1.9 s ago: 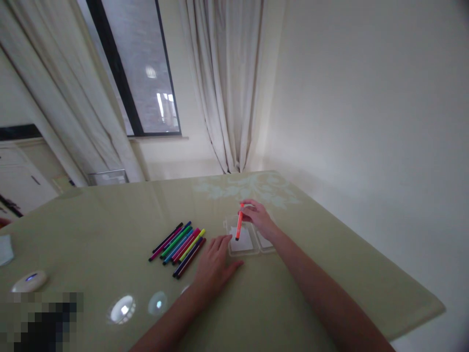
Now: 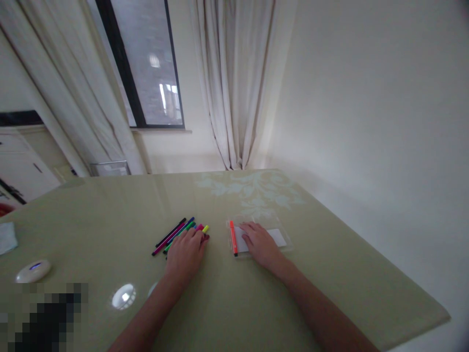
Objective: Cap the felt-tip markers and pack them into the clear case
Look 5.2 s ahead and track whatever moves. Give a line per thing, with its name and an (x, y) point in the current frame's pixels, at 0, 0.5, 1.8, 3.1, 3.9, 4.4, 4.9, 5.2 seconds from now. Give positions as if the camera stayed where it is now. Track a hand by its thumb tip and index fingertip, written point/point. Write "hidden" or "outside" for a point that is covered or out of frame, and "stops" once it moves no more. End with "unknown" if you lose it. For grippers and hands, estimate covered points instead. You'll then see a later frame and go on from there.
brown marker: (205, 240) (217, 239) (244, 237) (236, 236) stops
dark purple marker: (191, 253) (191, 253) (191, 253) (191, 253) (206, 242) (219, 263) (246, 235) (244, 236)
left hand: (204, 239)/(203, 240) (220, 238)/(220, 242) (241, 259)/(248, 252) (240, 261)/(246, 255) (206, 241)/(203, 246) (229, 238)/(232, 252) (238, 256)/(244, 246) (242, 259)/(248, 252)
right hand: (245, 235)/(238, 228) (239, 232)/(235, 228) (243, 218)/(244, 216) (238, 233)/(232, 232) (246, 225)/(242, 228) (229, 243)/(223, 239) (251, 217)/(251, 215) (242, 219)/(240, 219)

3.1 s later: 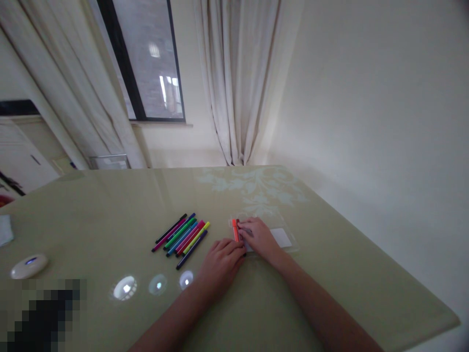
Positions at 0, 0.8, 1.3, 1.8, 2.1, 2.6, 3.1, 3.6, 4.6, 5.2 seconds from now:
dark purple marker: (193, 249) (209, 240) (228, 261) (254, 233) (251, 234) (247, 234) stops
neon yellow marker: (196, 239) (196, 239) (196, 239) (196, 239) (196, 239) (196, 239) (196, 239) (196, 239) (196, 239) (207, 236)
left hand: (242, 258)/(248, 253) (207, 238)/(204, 242) (232, 236)/(233, 250) (240, 254)/(247, 244) (244, 257)/(250, 249) (243, 257)/(251, 248) (240, 258)/(251, 249) (242, 258)/(249, 248) (237, 257)/(249, 253) (203, 238)/(199, 241)
right hand: (240, 230)/(233, 229) (249, 223)/(244, 225) (231, 241)/(225, 236) (254, 214)/(254, 212) (244, 216)/(242, 216) (243, 223)/(238, 224) (244, 228)/(238, 225) (244, 231)/(237, 223) (243, 236)/(237, 227) (251, 222)/(245, 220)

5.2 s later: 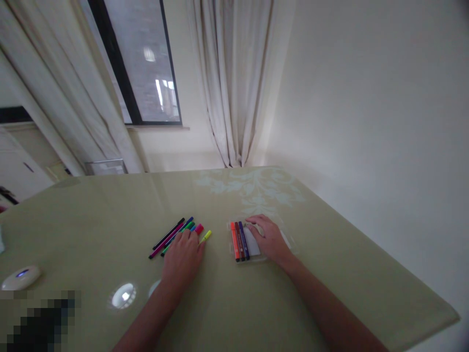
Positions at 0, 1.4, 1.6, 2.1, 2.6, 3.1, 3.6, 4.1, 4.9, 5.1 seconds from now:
clear plastic marker case: (262, 238) (262, 238) (262, 238) (262, 238) (262, 238) (261, 238) (260, 238) (250, 243) stops
neon yellow marker: (204, 241) (236, 240) (241, 238) (248, 236) (252, 239) (249, 240) (248, 238) (238, 236) stops
red marker: (199, 230) (199, 230) (199, 230) (199, 230) (199, 230) (199, 230) (199, 230) (196, 233) (231, 258) (239, 248)
left hand: (201, 241)/(198, 245) (232, 252)/(237, 246) (230, 254)/(236, 249) (238, 259)/(243, 252) (243, 266)/(248, 244) (239, 262)/(252, 251) (235, 263)/(250, 252) (194, 235)/(194, 235) (236, 242)/(237, 255) (236, 245)/(239, 252)
right hand: (249, 224)/(244, 222) (246, 223)/(243, 217) (249, 222)/(246, 214) (250, 217)/(248, 212) (247, 220)/(244, 216) (244, 230)/(239, 228) (250, 230)/(243, 226) (247, 234)/(243, 230) (236, 235)/(233, 229) (243, 227)/(240, 221)

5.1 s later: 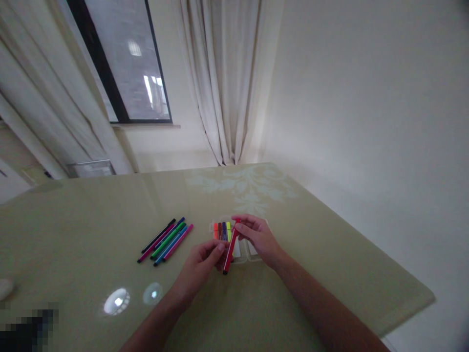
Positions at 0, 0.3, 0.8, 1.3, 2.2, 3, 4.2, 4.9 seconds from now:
red marker: (232, 246) (235, 237) (233, 240) (236, 237) (232, 240) stops
pink marker: (179, 242) (179, 242) (179, 242) (179, 242) (179, 242) (184, 234) (235, 242) (244, 230)
left hand: (228, 243)/(232, 251) (235, 257)/(234, 243) (236, 262)/(230, 242) (232, 259)/(234, 244) (234, 263)/(239, 248) (183, 235)/(181, 237) (234, 269)/(236, 242) (237, 266)/(242, 259)
right hand: (235, 225)/(232, 219) (243, 221)/(239, 212) (243, 218)/(240, 212) (236, 220)/(237, 214) (234, 231)/(228, 226) (238, 228)/(233, 227) (240, 219)/(237, 216) (246, 215)/(245, 208)

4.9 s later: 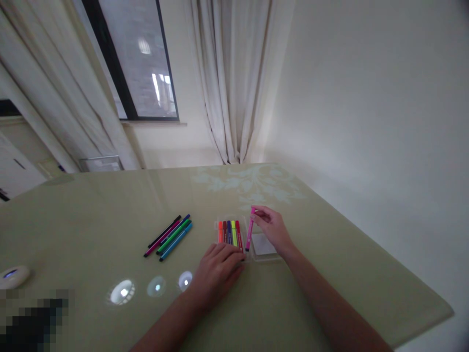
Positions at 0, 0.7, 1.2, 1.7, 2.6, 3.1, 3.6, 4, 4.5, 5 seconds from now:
clear plastic marker case: (248, 240) (249, 240) (249, 239) (241, 239) (235, 242) stops
pink marker: (250, 230) (244, 240) (244, 239) (228, 236) stops
light blue marker: (177, 242) (177, 242) (177, 242) (177, 242) (211, 227) (239, 232) (248, 236) (239, 237) stops
left hand: (241, 265)/(246, 259) (235, 261)/(248, 252) (233, 261)/(247, 251) (227, 251)/(234, 246) (210, 228)/(210, 237) (229, 238)/(233, 240) (236, 264)/(238, 249) (236, 264)/(240, 251) stops
right hand: (251, 214)/(250, 208) (244, 228)/(238, 223) (244, 234)/(239, 224) (262, 220)/(258, 212) (242, 224)/(238, 216) (247, 217)/(248, 221) (248, 217)/(248, 214) (238, 222)/(236, 218) (236, 230)/(232, 225) (238, 229)/(234, 220)

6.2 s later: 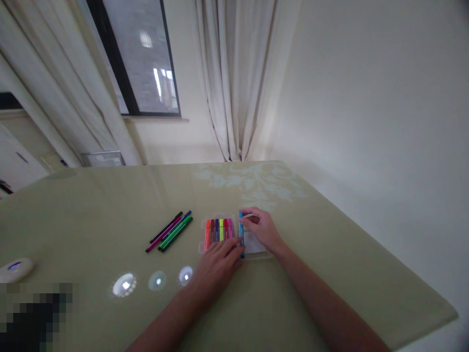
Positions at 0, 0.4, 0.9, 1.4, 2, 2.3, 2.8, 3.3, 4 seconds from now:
dark green marker: (177, 235) (177, 235) (177, 235) (185, 225) (206, 229) (227, 240) (234, 236) (249, 236) (244, 235)
left hand: (237, 258)/(245, 248) (240, 260)/(245, 250) (240, 260)/(247, 252) (183, 229)/(182, 227) (209, 230)/(208, 228) (230, 246)/(232, 235) (229, 246)/(231, 238) (239, 258)/(244, 251) (236, 260)/(251, 252)
right hand: (240, 219)/(239, 213) (238, 227)/(234, 224) (238, 234)/(232, 228) (245, 224)/(239, 222) (242, 224)/(238, 222) (236, 233)/(233, 227) (248, 218)/(245, 210) (250, 215)/(246, 210) (243, 228)/(238, 222)

